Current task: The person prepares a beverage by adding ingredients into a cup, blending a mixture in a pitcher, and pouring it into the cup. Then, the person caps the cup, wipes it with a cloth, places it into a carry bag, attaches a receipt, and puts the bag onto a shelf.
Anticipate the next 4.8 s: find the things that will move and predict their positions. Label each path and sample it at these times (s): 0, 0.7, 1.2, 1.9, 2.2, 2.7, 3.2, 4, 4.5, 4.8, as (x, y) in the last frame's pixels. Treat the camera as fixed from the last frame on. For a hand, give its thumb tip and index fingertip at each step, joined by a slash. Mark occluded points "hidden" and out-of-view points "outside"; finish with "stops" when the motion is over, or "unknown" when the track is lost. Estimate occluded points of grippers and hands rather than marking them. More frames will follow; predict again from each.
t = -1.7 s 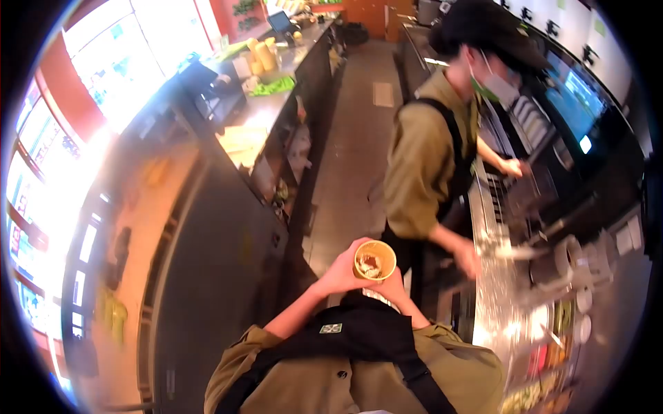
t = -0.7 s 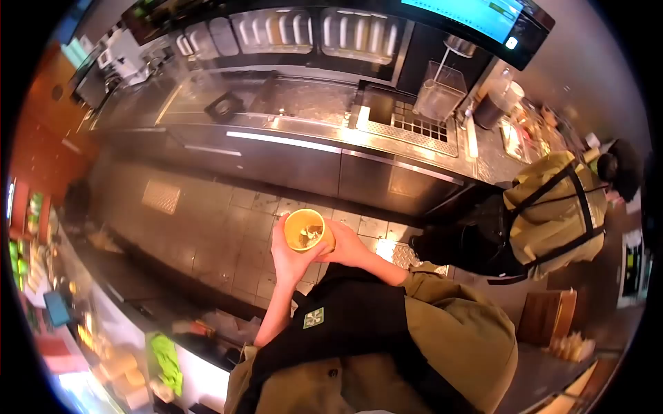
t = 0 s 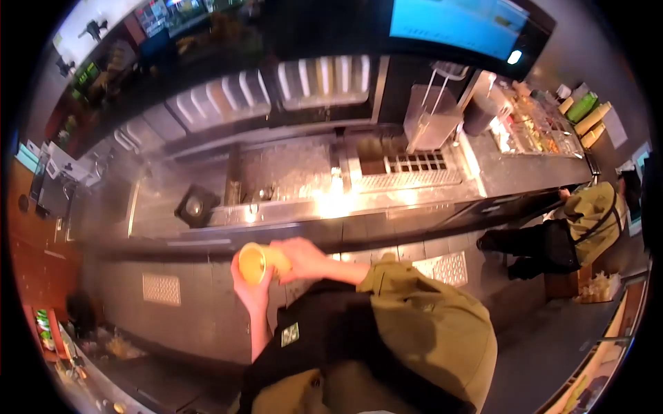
yellow paper cup: (259, 263) (154, 234) (154, 209) stops
metal ice scoop: (264, 194) (242, 191) (298, 177) (292, 146) (397, 127) (452, 122) (308, 174) (333, 144) (460, 128) (464, 132)
left hand: (271, 266)/(241, 253) (157, 218)/(140, 224) (156, 202)/(134, 212) (194, 215)/(180, 237) (198, 210)/(189, 236) (191, 219)/(190, 235) (195, 226)/(197, 234) (204, 205)/(185, 205) (216, 206)/(204, 200) (216, 209)/(204, 202)
right hand: (282, 282)/(272, 247) (257, 195)/(263, 194) (309, 186)/(316, 184) (308, 166)/(311, 165) (410, 156)/(410, 156) (457, 141)/(466, 143) (317, 177)/(325, 177) (347, 158)/(347, 170) (466, 140)/(464, 151) (471, 143)/(466, 153)

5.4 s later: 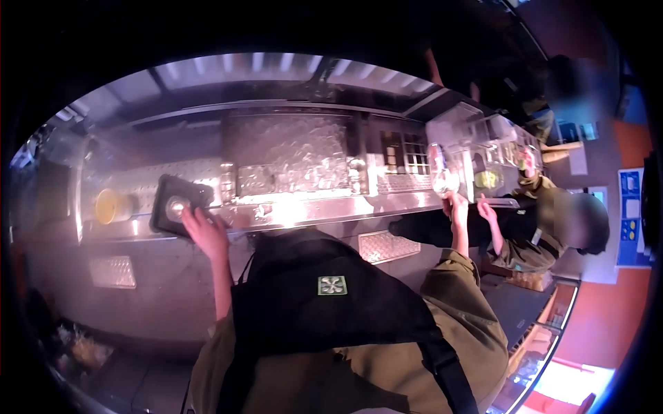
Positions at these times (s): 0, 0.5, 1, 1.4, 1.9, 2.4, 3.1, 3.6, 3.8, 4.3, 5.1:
black square blender lid: (181, 207) (182, 207) (189, 187) (294, 152) (428, 197) (448, 187) (443, 182) (440, 181) (448, 193) (475, 167) (473, 214)
metal ice scoop: (442, 174) (239, 183) (260, 182) (260, 182) (260, 182) (260, 182) (260, 182) hidden hidden hidden hidden
clear blender pitcher: (456, 129) (456, 129) (456, 129) (455, 128) (461, 139) (467, 157) (476, 177) (481, 213) (480, 199) (494, 174) (510, 173)
left hand: (213, 217)/(197, 208) (202, 220)/(195, 207) (179, 200)/(172, 193) (301, 171)/(286, 164) (425, 198)/(423, 198) (450, 186)/(446, 183) (445, 180)/(442, 177) (440, 172)/(438, 171) (449, 183)/(446, 182) (472, 163)/(466, 159) (479, 215)/(470, 221)
right hand: (448, 193)/(445, 200) (256, 190)/(257, 186) (384, 171)/(384, 172) (444, 142)/(455, 151) (466, 159)/(468, 162) (475, 179)/(475, 175) (474, 200)/(478, 197) (477, 233)/(484, 229) (476, 218)/(482, 216) (496, 193)/(500, 184) (521, 98)/(524, 97)

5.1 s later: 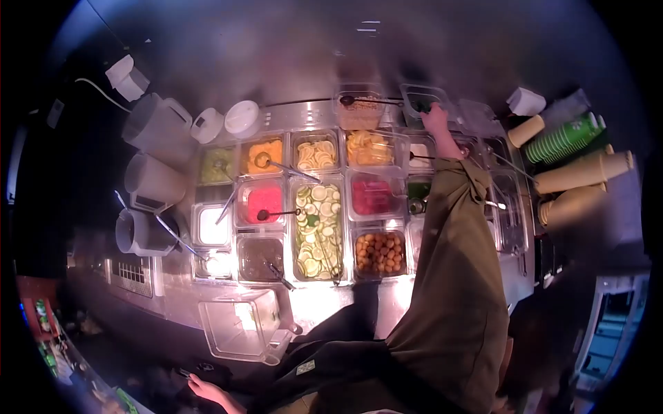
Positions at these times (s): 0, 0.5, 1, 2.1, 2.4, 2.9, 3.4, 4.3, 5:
black square blender lid: (205, 369) (212, 375) (218, 374) (216, 344) (224, 357) (232, 380) (201, 398) (226, 391) (134, 370)
clear blender pitcher: (242, 324) (242, 324) (242, 324) (242, 324) (242, 324) (256, 313) (254, 347) (243, 354) (184, 344)
metal tongs: (420, 106) (439, 101) (432, 99) (426, 97) (424, 106) hidden hidden hidden hidden
left hand: (188, 374)/(190, 374) (199, 377)/(201, 378) (202, 379)/(203, 380) (232, 380)/(232, 367) (250, 391)/(246, 377) (232, 317)/(222, 315) (209, 327)/(195, 324) (237, 306)/(232, 305) (109, 367)/(105, 364)
right hand: (422, 109)/(434, 104) (456, 99)/(464, 99) (445, 103)/(454, 101) (441, 114)/(448, 114) (431, 114)/(455, 110) (276, 364)/(289, 364) (262, 355)/(263, 344) (266, 369)/(264, 361) (187, 362)/(202, 366)

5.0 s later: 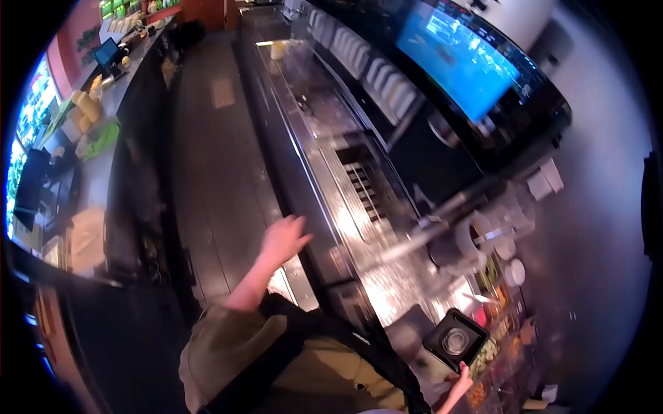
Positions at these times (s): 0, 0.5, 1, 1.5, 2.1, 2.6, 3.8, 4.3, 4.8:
yellow paper cup: (278, 50) (278, 50) (277, 43) (252, 37) (249, 13) hidden (261, 14) stops
black square blender lid: (456, 341) (320, 106) (266, 26) outside outside outside outside hidden hidden
clear blender pitcher: (425, 339) (326, 152) (276, 57) (251, 20) (251, 1) outside outside stops
left hand: (309, 236)/(300, 222) (240, 79)/(239, 77) (275, 47)/(271, 35) (248, 30)/(252, 30) (247, 11)/(250, 7) outside outside outside outside
right hand: (463, 365)/(453, 371) (361, 143)/(362, 153) (288, 44)/(292, 50) (264, 11)/(259, 16) outside outside outside outside outside

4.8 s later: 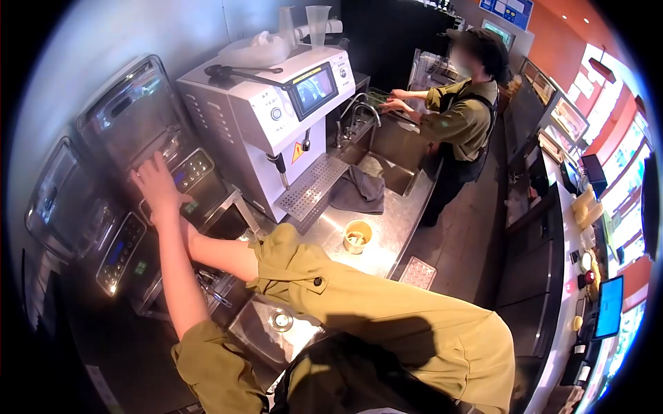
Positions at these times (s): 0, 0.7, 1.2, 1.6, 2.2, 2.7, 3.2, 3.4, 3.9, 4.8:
clear blender sound cover: (129, 114) (130, 134) (136, 146) (136, 145) (134, 132) (135, 121) (130, 132) stops
left hand: (185, 198)/(156, 153) (172, 183)/(156, 156) (174, 188)/(156, 156) (178, 190)/(155, 156) (184, 195)/(156, 155) (187, 194)/(157, 154) (185, 195)/(155, 155) (180, 193)/(156, 155) (185, 195)/(156, 155) (178, 193)/(156, 155)
right hand: (168, 220)/(160, 205) (165, 228)/(154, 212) (171, 239)/(155, 212) unknown

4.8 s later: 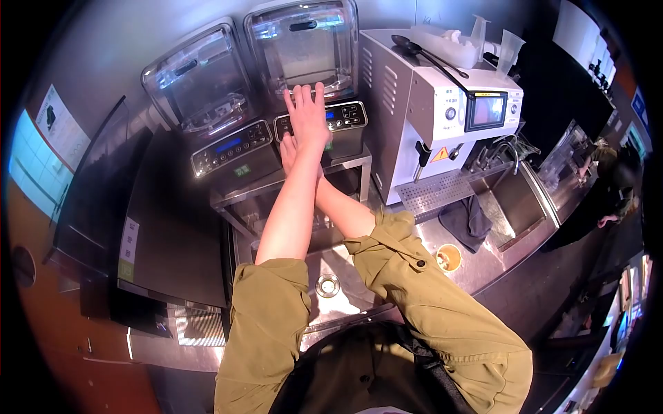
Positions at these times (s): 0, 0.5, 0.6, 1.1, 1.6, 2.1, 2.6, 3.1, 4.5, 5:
right hand: (289, 162)/(288, 138) (289, 161)/(287, 136) (289, 161)/(287, 135) (290, 162)/(287, 135) (290, 161)/(284, 137) (291, 160)/(285, 138) (291, 159)/(286, 137) (292, 160)/(286, 137) (357, 166)/(356, 152) unknown

